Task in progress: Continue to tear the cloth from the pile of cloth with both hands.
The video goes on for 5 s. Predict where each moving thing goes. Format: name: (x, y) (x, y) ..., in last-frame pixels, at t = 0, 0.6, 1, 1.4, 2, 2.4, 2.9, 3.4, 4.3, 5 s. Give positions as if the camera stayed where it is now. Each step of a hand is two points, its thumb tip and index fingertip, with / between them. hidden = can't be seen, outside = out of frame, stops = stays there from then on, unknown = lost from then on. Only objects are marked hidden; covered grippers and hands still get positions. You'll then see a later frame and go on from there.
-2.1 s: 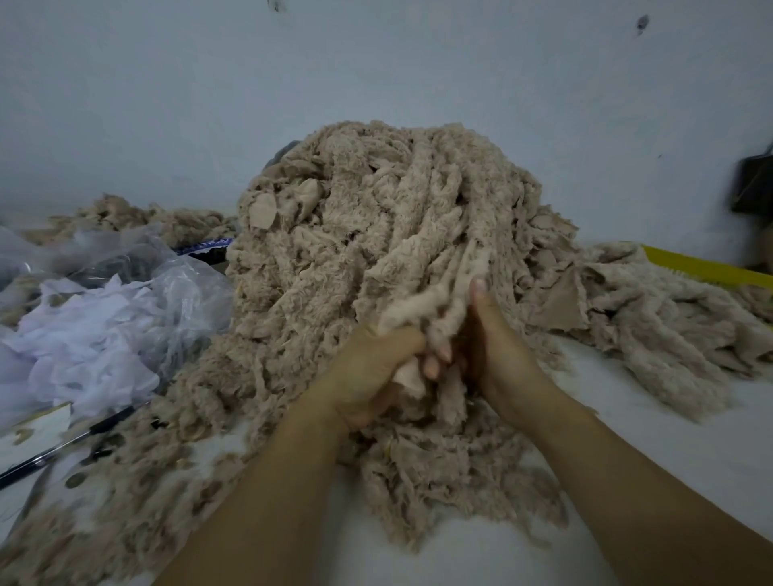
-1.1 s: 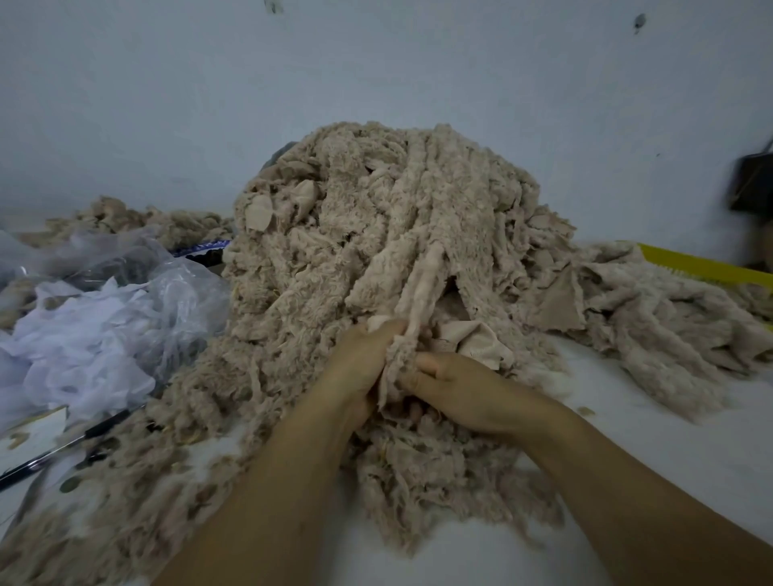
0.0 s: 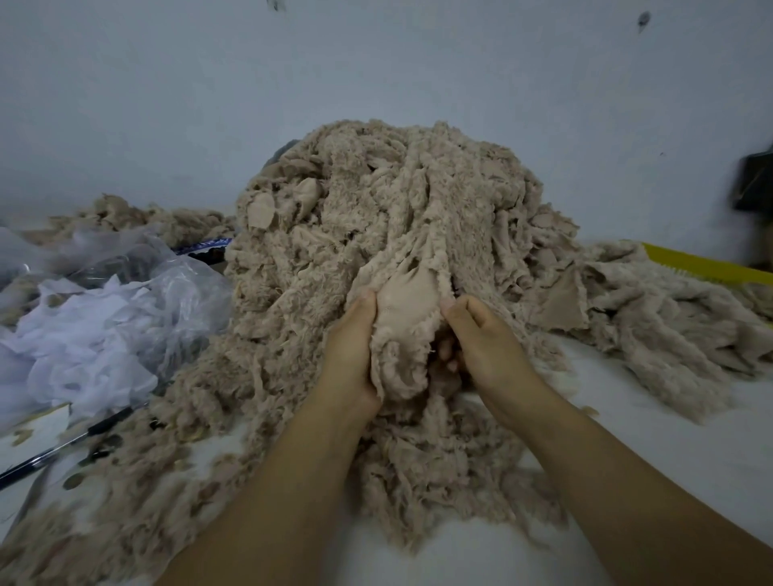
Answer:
long beige plush cloth: (441, 242) (435, 245) (439, 242) (445, 239) (474, 243) (476, 243) (475, 242) (477, 241) (473, 246) (473, 246)
beige plush cloth piece: (405, 336) (385, 357) (386, 353) (401, 354) (441, 391) (436, 384) (448, 396) (410, 351) (387, 349) (389, 333)
left hand: (373, 292)/(406, 293) (392, 325)/(410, 337) (379, 288)/(411, 298) (413, 288)/(438, 297) (478, 350)/(496, 367) (456, 325)/(480, 343) (478, 358)/(488, 373) (405, 305)/(433, 311) (376, 290)/(408, 295) (352, 276)/(410, 289)
right hand: (441, 298)/(443, 330) (389, 352)/(405, 379) (394, 357)/(403, 386) (437, 300)/(402, 319) (489, 297)/(463, 313) (447, 287)/(411, 327) (473, 294)/(437, 315) (508, 279)/(458, 302) (384, 343)/(390, 347) (357, 371)/(377, 301)

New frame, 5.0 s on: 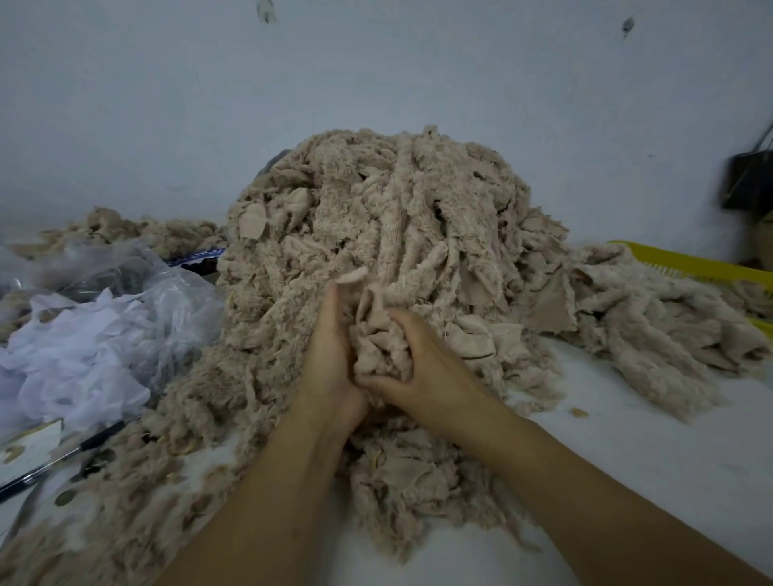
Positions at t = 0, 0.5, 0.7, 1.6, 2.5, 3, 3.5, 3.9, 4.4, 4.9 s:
long beige plush cloth: (459, 254) (459, 254) (458, 258) (455, 262) (452, 258) (447, 258) stops
beige plush cloth piece: (379, 341) (596, 268) (602, 291) hidden hidden hidden hidden hidden hidden hidden
left hand: (341, 285)/(399, 296) (381, 296)/(417, 306) (418, 329)/(429, 327) (371, 327)/(381, 324) (448, 323)/(463, 321) (358, 296)/(383, 296) (408, 310)/(418, 357) (373, 303)/(394, 318) (356, 298)/(365, 300) (426, 316)/(448, 327)
right hand: (348, 379)/(367, 310) (545, 264)/(509, 275) (451, 313)/(446, 318) (458, 328)/(460, 327) (439, 299)/(431, 305) (453, 297)/(447, 325) (408, 332)/(427, 348) (395, 344)/(418, 354) (417, 320)/(407, 351) (441, 297)/(434, 335)

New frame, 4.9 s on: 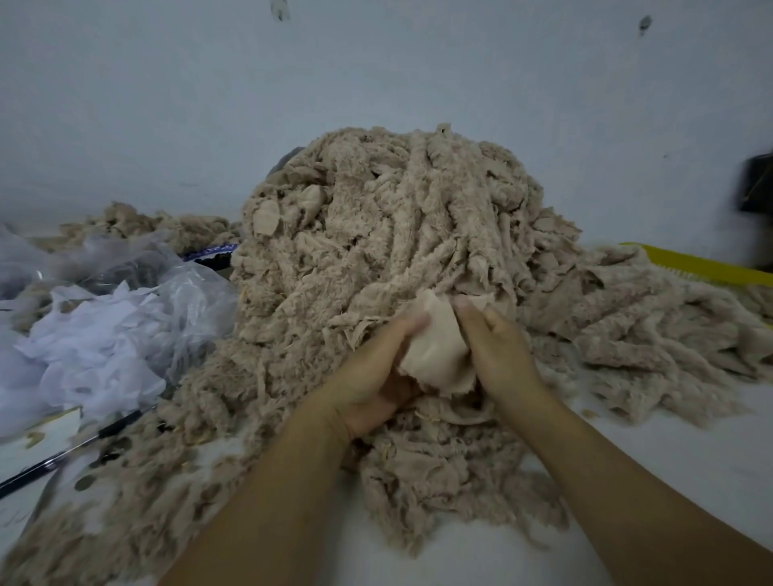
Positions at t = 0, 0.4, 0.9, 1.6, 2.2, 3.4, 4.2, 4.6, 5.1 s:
long beige plush cloth: (459, 260) (442, 259) (443, 259) (453, 265) (439, 260) (435, 262) (424, 264) stops
left hand: (438, 313)/(459, 324) (406, 311)/(425, 318) (433, 321)/(442, 325) (283, 314)/(303, 304) (417, 301)/(438, 311) (424, 307)/(428, 325) (395, 309)/(401, 314) (404, 300)/(417, 305) (407, 311)/(415, 309)
right hand: (454, 295)/(445, 332) (364, 384)/(413, 417) (429, 309)/(429, 344) (523, 280)/(495, 283) (422, 329)/(403, 336) (431, 332)/(445, 355) (392, 366)/(418, 386) (383, 395)/(406, 405) (383, 398)/(399, 410)

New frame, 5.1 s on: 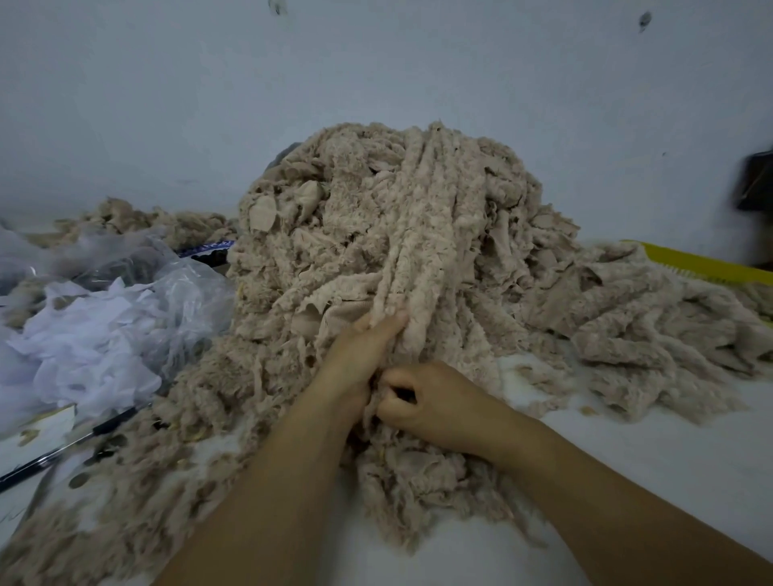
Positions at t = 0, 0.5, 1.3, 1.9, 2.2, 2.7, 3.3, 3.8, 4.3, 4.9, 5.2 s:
long beige plush cloth: (423, 263) (434, 260) (454, 263) (475, 254) (465, 248) (465, 255) (463, 248) (463, 248) (463, 248) (463, 248) (469, 231)
beige plush cloth piece: hidden (404, 362) (426, 372) (430, 365) (408, 339) (362, 327) (341, 330) (425, 324) (412, 320) (599, 270) (599, 270)
left hand: (406, 309)/(414, 307) (437, 328)/(441, 335) (471, 381)/(477, 372) (468, 400)/(484, 388) (419, 312)/(438, 323) (345, 276)/(365, 296) (301, 277)/(346, 258) (393, 268)/(419, 287) (417, 297)/(443, 311) (520, 286)/(539, 285) (511, 296)/(519, 292)
right hand: (381, 398)/(398, 411) (434, 299)/(413, 321) (442, 304)/(413, 327) (498, 311)/(483, 312) (476, 275)/(421, 320) (521, 284)/(496, 300) (372, 400)/(396, 399) (466, 284)/(435, 282) (408, 341)/(399, 332) (542, 297)/(523, 300) (537, 295)/(523, 298)

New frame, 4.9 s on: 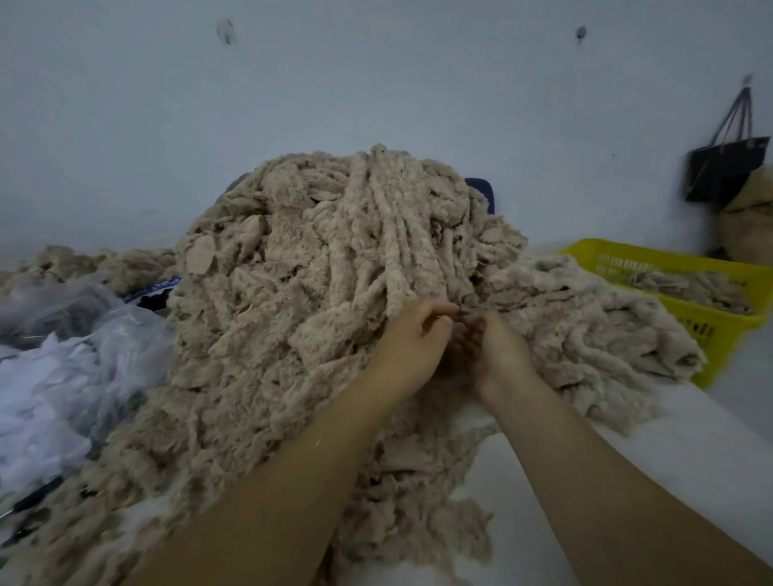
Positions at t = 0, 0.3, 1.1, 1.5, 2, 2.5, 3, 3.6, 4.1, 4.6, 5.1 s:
long beige plush cloth: (408, 260) (408, 255) (391, 267) (375, 286) (353, 282) (349, 283) (339, 288) (358, 317) (366, 333) (377, 331) (350, 337)
left hand: (447, 311)/(464, 309) (449, 317)/(459, 312) (371, 310)/(345, 280) (248, 324)/(256, 319) (346, 328)/(330, 291) (341, 316)/(372, 338) (279, 310)/(295, 310) (352, 318)/(380, 320) (350, 324)/(347, 320) (400, 347)/(419, 367) (353, 331)/(379, 340)
right hand: (477, 316)/(458, 321) (477, 312)/(464, 316) (394, 309)/(389, 318) (465, 297)/(462, 303) (313, 378)/(338, 411) (346, 376)/(355, 379) (403, 339)/(402, 335) (389, 321)/(390, 343) (401, 319)/(400, 352) (429, 307)/(413, 336) (378, 338)/(387, 375)

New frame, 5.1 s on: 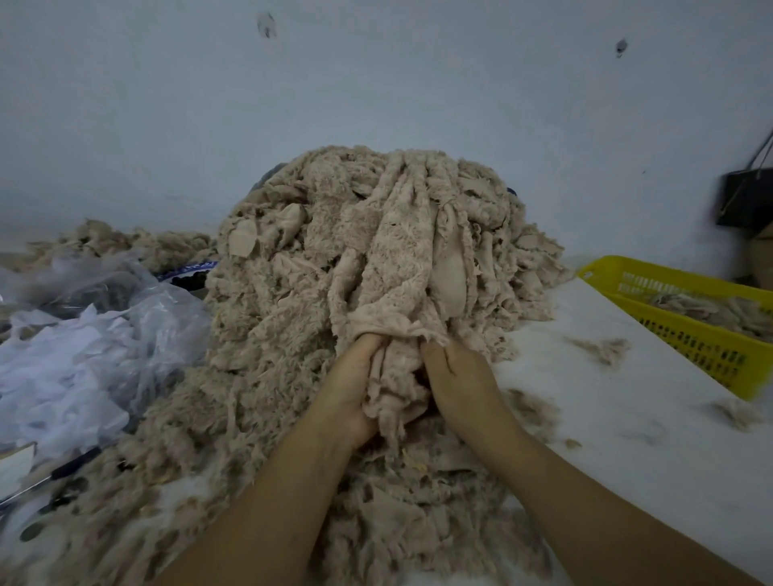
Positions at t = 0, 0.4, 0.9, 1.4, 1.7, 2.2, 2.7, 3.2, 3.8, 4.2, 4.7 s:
long beige plush cloth: (396, 332) (388, 328) (405, 328) (419, 346) (419, 344) (410, 338) (401, 338) (441, 348) (370, 328) (399, 328) (377, 327)
left hand: (407, 325)/(431, 337) (387, 306)/(414, 305) (437, 344)/(449, 350) (405, 325)/(433, 335) (386, 320)/(424, 330) (375, 311)/(420, 315) (385, 313)/(416, 330) (338, 290)/(414, 307) (343, 296)/(383, 292) (373, 296)/(416, 311) (361, 310)/(369, 335)
right hand: (426, 336)/(436, 375) (488, 329)/(472, 345) (419, 329)/(418, 350) (474, 306)/(452, 349) (482, 300)/(454, 333) (412, 323)/(412, 341) (396, 342)/(399, 356) (469, 297)/(455, 306) (377, 369)/(386, 380) (428, 317)/(430, 343) (400, 381)/(386, 357)

